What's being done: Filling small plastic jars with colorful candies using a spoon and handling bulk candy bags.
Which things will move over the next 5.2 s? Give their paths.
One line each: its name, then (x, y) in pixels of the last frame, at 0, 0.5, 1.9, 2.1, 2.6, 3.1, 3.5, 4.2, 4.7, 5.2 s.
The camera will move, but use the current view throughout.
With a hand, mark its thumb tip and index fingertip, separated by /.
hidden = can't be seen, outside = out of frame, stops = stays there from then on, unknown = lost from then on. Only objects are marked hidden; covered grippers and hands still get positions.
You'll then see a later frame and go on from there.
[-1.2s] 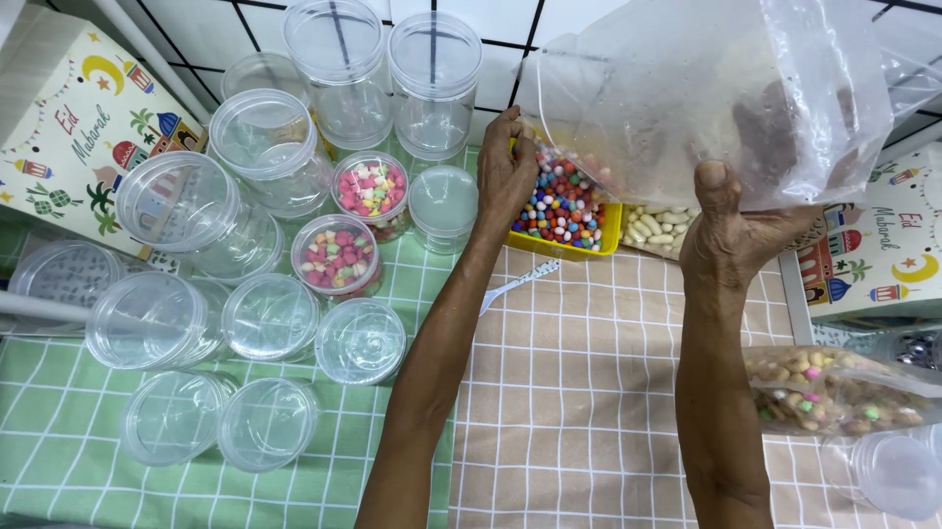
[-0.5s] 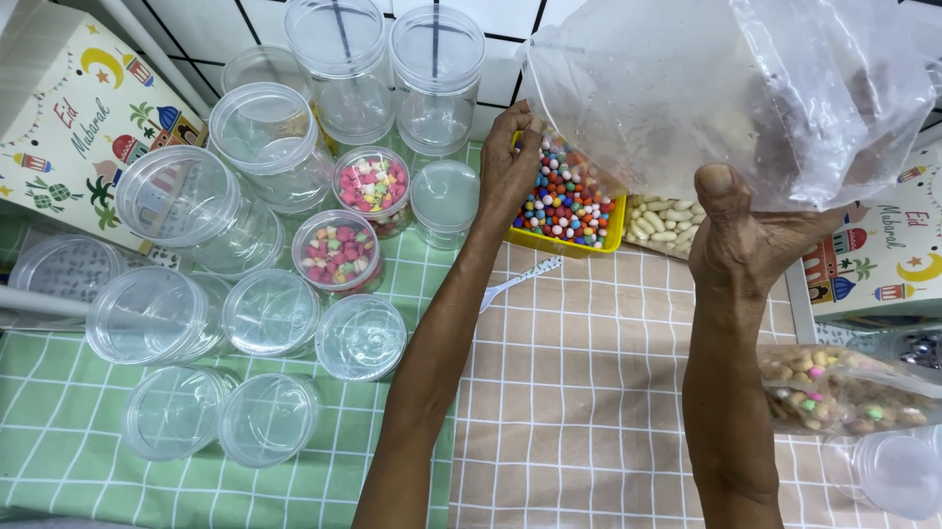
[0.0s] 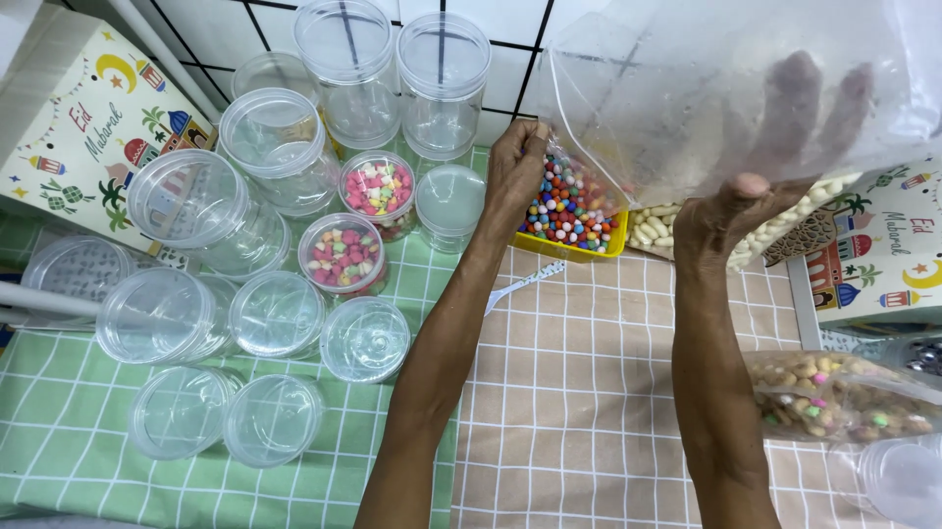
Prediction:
large clear plastic zip bag: (736, 91) (733, 90) (755, 171) (759, 233) hidden hidden hidden hidden hidden hidden
small clear plastic jar with lid: (450, 206) (450, 206) (450, 206) (450, 206) (450, 206) (450, 206) (450, 206) (450, 206) (450, 206) (546, 181)
white plastic spoon: (524, 284) (524, 284) (524, 284) (524, 284) (524, 284) (524, 284) (503, 287) (510, 279) (544, 287) (544, 287)
left hand: (546, 129)/(551, 141) (558, 129)/(567, 141) (575, 130)/(566, 115) (592, 158)/(589, 125) (802, 456)/(851, 456) (778, 486)/(806, 470) (661, 285)/(670, 250) (564, 166)/(555, 147) (580, 134)/(579, 123) (569, 158)/(560, 120)
right hand: (745, 189)/(848, 131) (717, 233)/(744, 185) (689, 261)/(701, 261) (653, 303)/(687, 283) (567, 355)/(588, 317) (553, 316)/(543, 293) (526, 290)/(521, 277) (527, 283)/(530, 273) (476, 252)/(490, 213) (526, 193)/(567, 138)

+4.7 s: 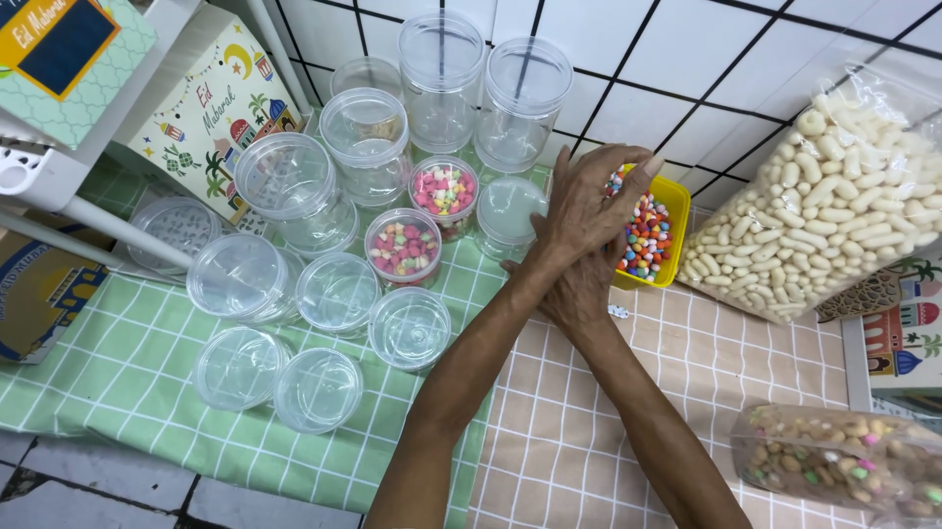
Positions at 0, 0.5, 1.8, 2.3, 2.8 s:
small clear plastic jar with lid: (511, 216) (611, 204) (614, 222) stops
left hand: (654, 163)/(653, 153) (646, 182)/(644, 146) (624, 249)/(612, 187) (623, 248)/(611, 189) (621, 248)/(600, 194)
right hand: (530, 263)/(549, 227) (590, 212)/(637, 166) (616, 237)/(658, 177) (618, 243)/(680, 167) (611, 246)/(667, 171)

